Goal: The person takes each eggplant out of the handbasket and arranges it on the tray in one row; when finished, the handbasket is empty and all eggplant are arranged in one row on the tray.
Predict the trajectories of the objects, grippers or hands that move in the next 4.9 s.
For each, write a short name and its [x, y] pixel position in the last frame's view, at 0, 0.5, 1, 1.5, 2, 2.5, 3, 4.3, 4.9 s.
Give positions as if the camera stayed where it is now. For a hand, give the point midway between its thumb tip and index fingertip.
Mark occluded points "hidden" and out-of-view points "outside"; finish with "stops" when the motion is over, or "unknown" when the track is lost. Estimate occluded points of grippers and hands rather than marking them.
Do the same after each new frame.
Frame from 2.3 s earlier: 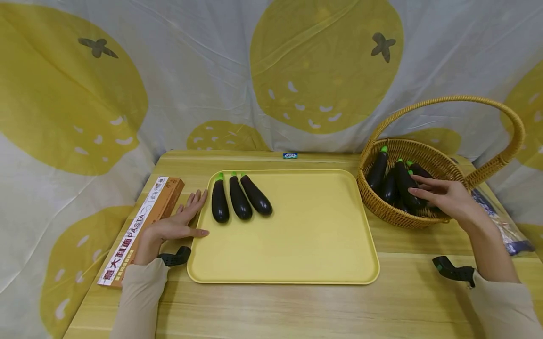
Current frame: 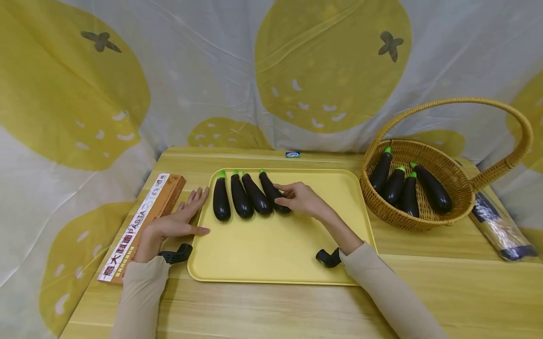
dark purple eggplant: [434, 189] [434, 189] [434, 189] [434, 189] [434, 189] [434, 189] [434, 189] [421, 180] [418, 183]
right hand: [268, 194] [266, 195] [265, 195] [262, 193] [263, 192] [312, 180] [404, 170] [416, 172] [412, 172]

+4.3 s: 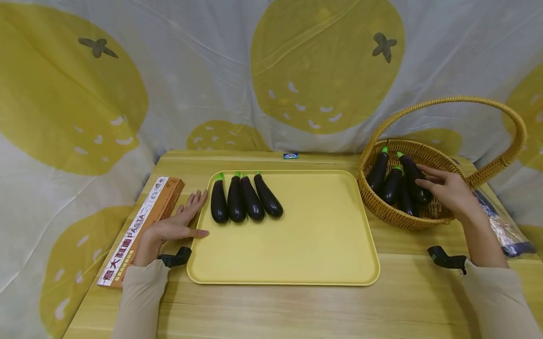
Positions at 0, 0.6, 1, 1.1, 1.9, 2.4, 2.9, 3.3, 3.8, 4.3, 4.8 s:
dark purple eggplant: [415, 179] [411, 182] [406, 181] [406, 182] [408, 183] [386, 210] [294, 191] [285, 192] [284, 196] stops
right hand: [413, 171] [409, 171] [405, 174] [406, 174] [411, 181] [393, 206] [292, 192] [281, 196] stops

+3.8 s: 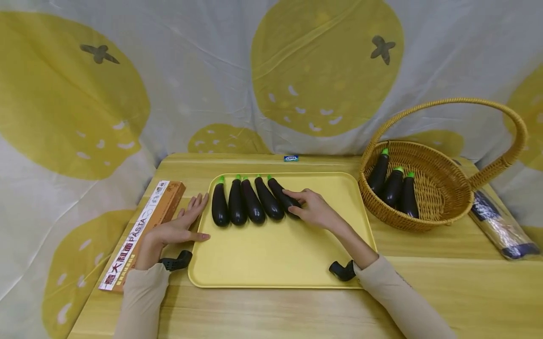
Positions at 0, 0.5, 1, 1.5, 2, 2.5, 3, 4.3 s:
right hand: [281, 199] [279, 201] [282, 198] [341, 182] [405, 181] [403, 193] [403, 190] [409, 184]

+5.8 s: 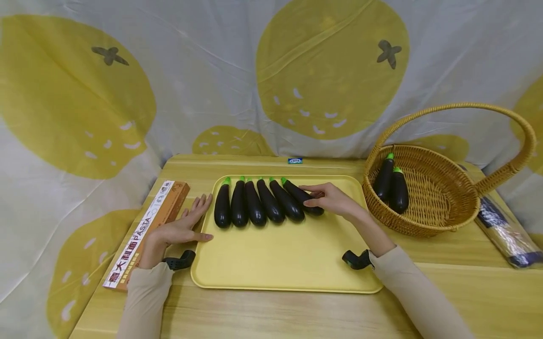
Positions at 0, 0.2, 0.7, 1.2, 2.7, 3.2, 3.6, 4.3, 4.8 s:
dark purple eggplant: [399, 190] [399, 190] [399, 190] [399, 190] [413, 193] [409, 192] [409, 193] [417, 194] [342, 197]
right hand: [296, 196] [294, 197] [297, 199] [306, 194] [410, 187] [407, 185] [405, 186] [415, 191] [342, 197]

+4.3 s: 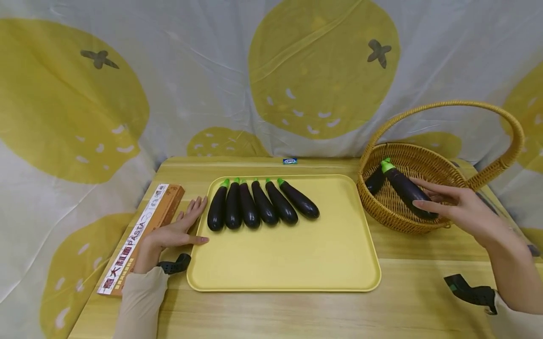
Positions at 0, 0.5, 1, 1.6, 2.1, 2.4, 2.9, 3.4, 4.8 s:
dark purple eggplant: [410, 192] [336, 196] [315, 193] stops
dark purple eggplant: [376, 180] [376, 180] [376, 180] [376, 180] [376, 180] [376, 180] [376, 180] [379, 176] [388, 183]
right hand: [408, 189] [336, 196] [311, 194] [309, 196] [311, 198] [314, 194] [369, 170] [369, 174] [384, 183]

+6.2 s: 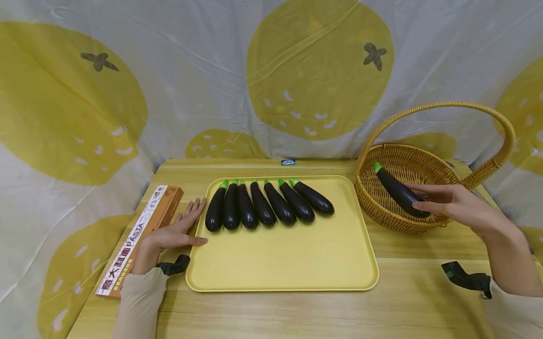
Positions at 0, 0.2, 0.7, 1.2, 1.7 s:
dark purple eggplant: [401, 192] [396, 197] [332, 186] [327, 192] hidden
right hand: [405, 194] [403, 198] [333, 188] [329, 192] unknown

